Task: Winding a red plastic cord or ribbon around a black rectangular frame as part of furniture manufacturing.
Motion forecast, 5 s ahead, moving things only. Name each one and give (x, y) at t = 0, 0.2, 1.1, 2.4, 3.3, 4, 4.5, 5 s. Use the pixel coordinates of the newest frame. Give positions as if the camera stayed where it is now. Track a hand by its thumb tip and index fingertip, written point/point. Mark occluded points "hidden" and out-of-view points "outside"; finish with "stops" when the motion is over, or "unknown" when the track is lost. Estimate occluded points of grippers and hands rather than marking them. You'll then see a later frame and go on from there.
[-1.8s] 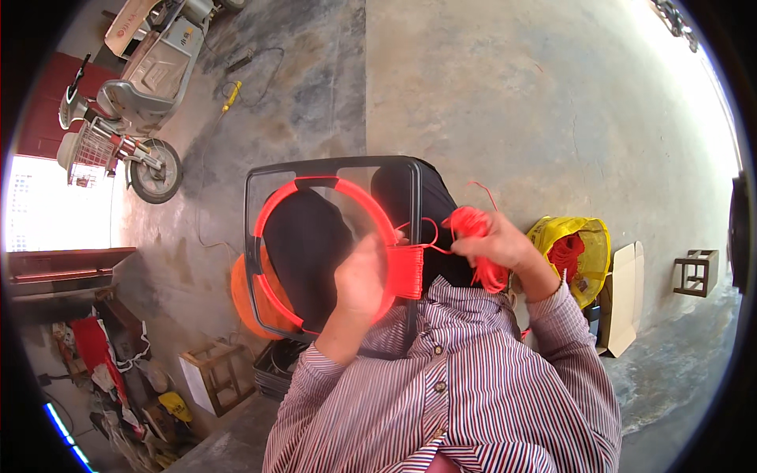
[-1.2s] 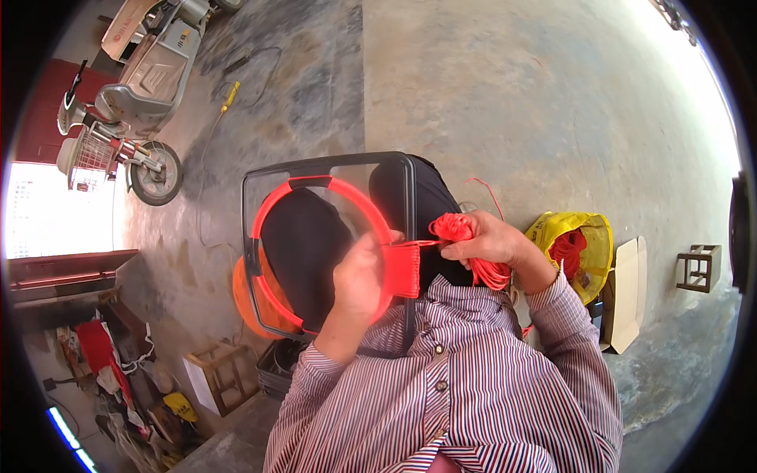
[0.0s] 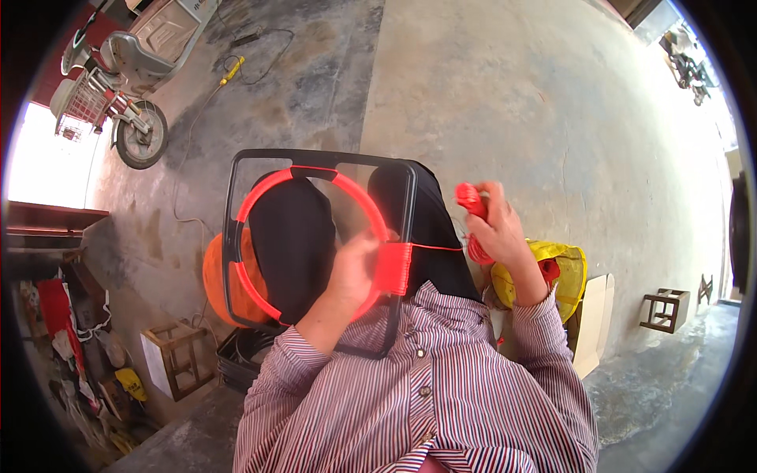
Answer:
bundle of red plastic cord: (475, 221) (381, 236) (563, 257) (557, 242) (425, 263) (503, 248) (472, 254) (544, 260)
left hand: (372, 240)/(387, 230) (364, 238)/(365, 212) (373, 242)/(390, 222) (377, 244)/(395, 237) (361, 241)/(368, 233) (371, 236)/(378, 225) (370, 239)/(403, 226) (378, 254)/(401, 237)
right hand: (469, 216)/(476, 190) (397, 241)/(387, 218) (606, 240)/(590, 229) (563, 217)/(562, 207) (428, 238)/(439, 189) (529, 234)/(521, 231) (453, 252)/(449, 231) (548, 238)/(547, 241)

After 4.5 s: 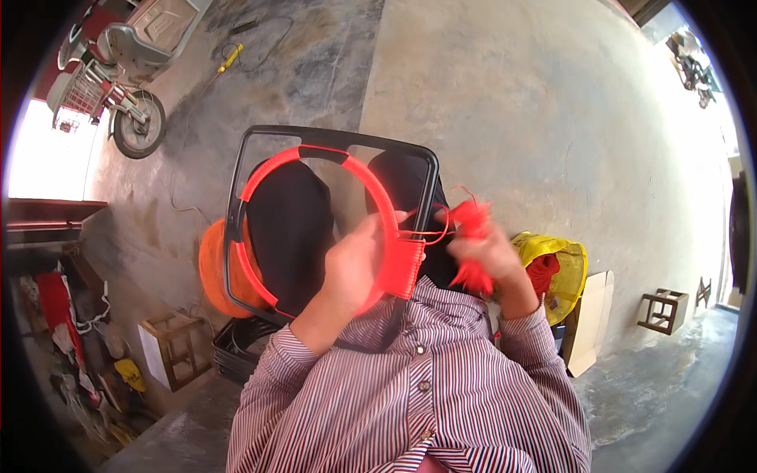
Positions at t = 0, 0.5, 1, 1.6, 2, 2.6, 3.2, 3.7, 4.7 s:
bundle of red plastic cord: (472, 244) (544, 251) (444, 250) (452, 249) (456, 249) (461, 264) (483, 236) (395, 205) (545, 244)
left hand: (367, 227)/(401, 215) (375, 243)/(399, 225) (378, 240)/(397, 228) (375, 241)/(395, 228) (376, 244)/(393, 232) (381, 243)/(397, 228) (386, 238)/(402, 227) (363, 237)/(363, 207) (382, 236)/(399, 221)
right hand: (452, 241)/(448, 220) (549, 229)/(548, 233) (431, 249)/(424, 231) (431, 248)/(433, 245) (434, 242)/(439, 244) (440, 260)/(445, 262) (467, 221)/(469, 210) (408, 205)/(409, 177) (557, 207)/(551, 197)

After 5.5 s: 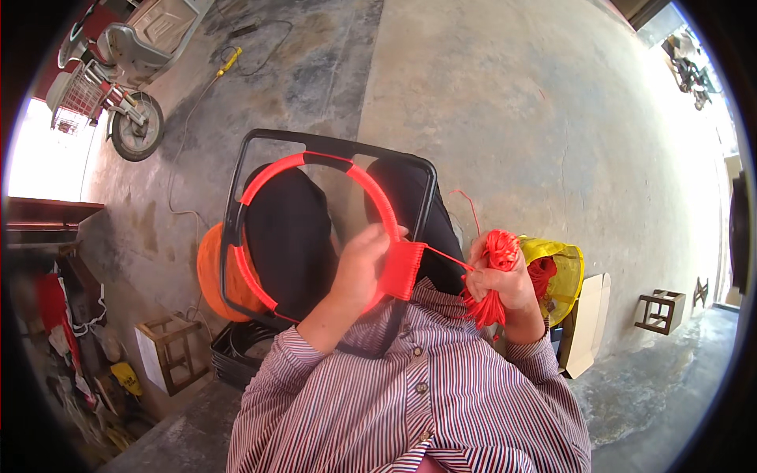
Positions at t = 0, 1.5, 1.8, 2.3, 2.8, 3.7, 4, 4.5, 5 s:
bundle of red plastic cord: (494, 274) (452, 260) (456, 258) (519, 231) (454, 264) (438, 222) (436, 223) (435, 225) (431, 227)
left hand: (388, 233)/(402, 228) (386, 244)/(407, 240) (387, 244)/(405, 232) (388, 232)/(407, 233) (399, 227)/(408, 242) (382, 244)/(416, 240) (378, 249)/(412, 239) (377, 248)/(408, 239) (373, 244)/(405, 241)
right hand: (476, 273)/(476, 257) (425, 251)/(431, 253) (430, 250)/(435, 251) (517, 204)/(515, 205) (444, 266)/(439, 223) (436, 213)/(437, 182) (435, 214)/(434, 187) (430, 218)/(431, 188) (425, 218)/(428, 189)

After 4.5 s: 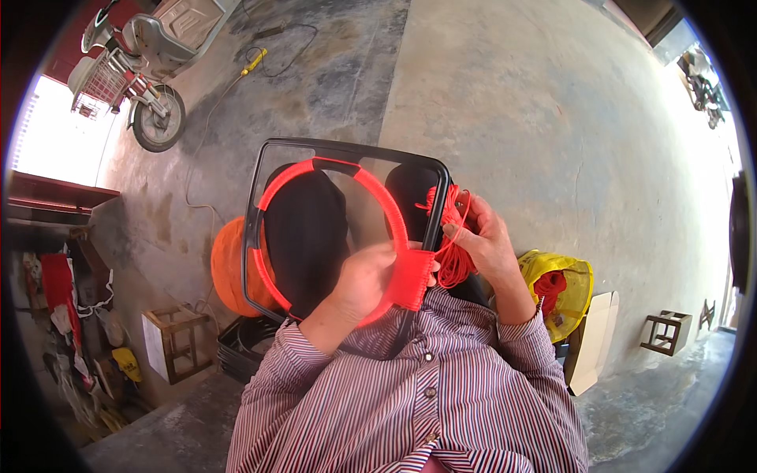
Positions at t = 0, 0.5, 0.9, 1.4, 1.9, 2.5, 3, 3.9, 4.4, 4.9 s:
black rectangular frame with red-wrapped ring: (339, 241) (339, 241) (340, 241) (340, 242) (339, 231) (314, 245) (325, 242) stops
bundle of red plastic cord: (451, 234) (446, 236) (443, 237) (444, 234) (440, 190) (530, 254) (453, 263) (458, 184) (402, 191) (467, 217)
left hand: (392, 252)/(423, 245) (389, 248)/(420, 248) (392, 254)/(420, 250) (401, 244)/(424, 240) (431, 245)/(439, 251) (385, 228)/(399, 238) (404, 236)/(420, 243) (389, 236)/(399, 214) (374, 228)/(394, 208) (415, 241)/(422, 241)
right hand: (446, 226)/(448, 198) (441, 226)/(446, 199) (439, 232)/(443, 202) (441, 222)/(443, 194) (424, 205)/(428, 162) (546, 238)/(531, 225) (451, 251)/(448, 231) (469, 195)/(466, 176) (446, 211)/(460, 185) (490, 224)/(489, 193)

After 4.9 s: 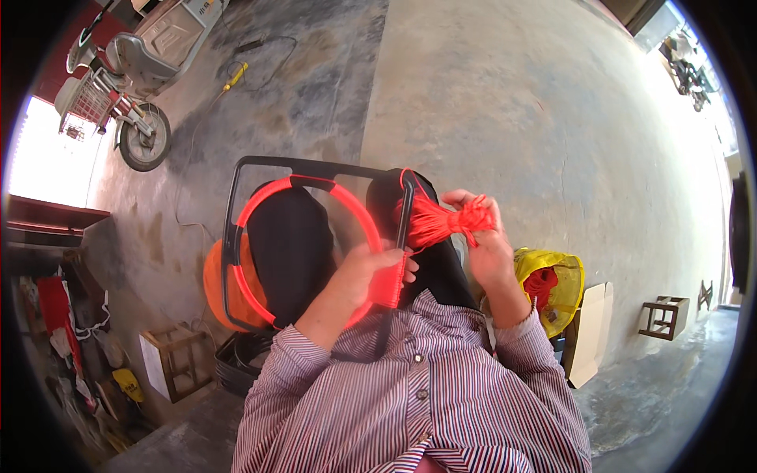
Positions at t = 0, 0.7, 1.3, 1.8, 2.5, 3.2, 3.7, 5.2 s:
black rectangular frame with red-wrapped ring: (313, 254) (312, 255) (307, 257) (323, 256) (310, 252) (300, 254) (307, 257) (293, 257)
bundle of red plastic cord: (447, 221) (448, 260) (571, 240) (416, 234) (447, 262) (502, 270) (404, 227) (550, 254)
left hand: (397, 248)/(405, 248) (395, 248)/(400, 249) (389, 241)/(391, 245) (398, 259)/(396, 262) (392, 245)/(389, 250) (373, 241)/(378, 236) (368, 254)/(358, 197) (370, 234)/(376, 238)
right hand: (470, 225)/(467, 196) (430, 265)/(430, 244) (579, 220)/(573, 206) (417, 239)/(425, 178) (459, 262)/(463, 253) (516, 243)/(508, 248) (382, 204)/(386, 199) (562, 248)/(556, 225)

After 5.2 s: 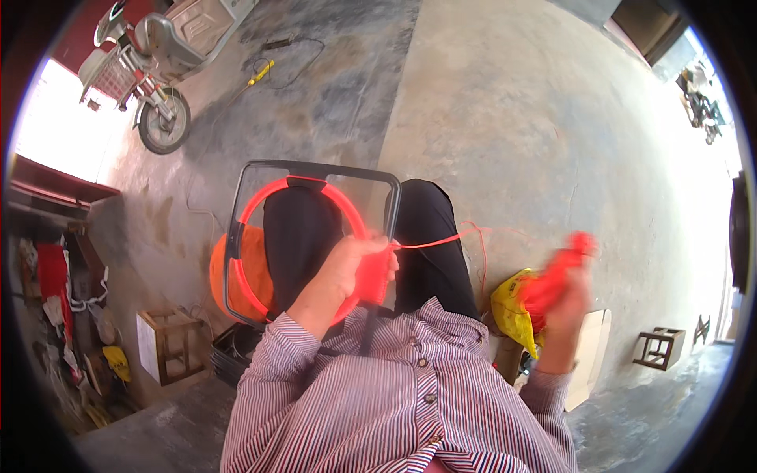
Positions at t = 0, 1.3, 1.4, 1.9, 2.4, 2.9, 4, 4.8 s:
bundle of red plastic cord: (556, 274) (550, 275) (512, 258) (453, 284) (390, 229) (379, 209) (530, 288) (472, 284)
left hand: (384, 239)/(390, 244) (382, 241)/(389, 248) (386, 245)/(391, 250) (378, 245)/(380, 243) (371, 248)/(357, 200) (371, 235)/(393, 225) (395, 245)/(398, 254) (397, 241)/(399, 249)
right hand: (567, 270)/(564, 247) (562, 249)/(563, 243) (504, 252)/(503, 234) (438, 289)/(439, 281) (402, 222)/(390, 207) (414, 242)/(424, 216) (570, 269)/(564, 218) (459, 293)/(458, 275)

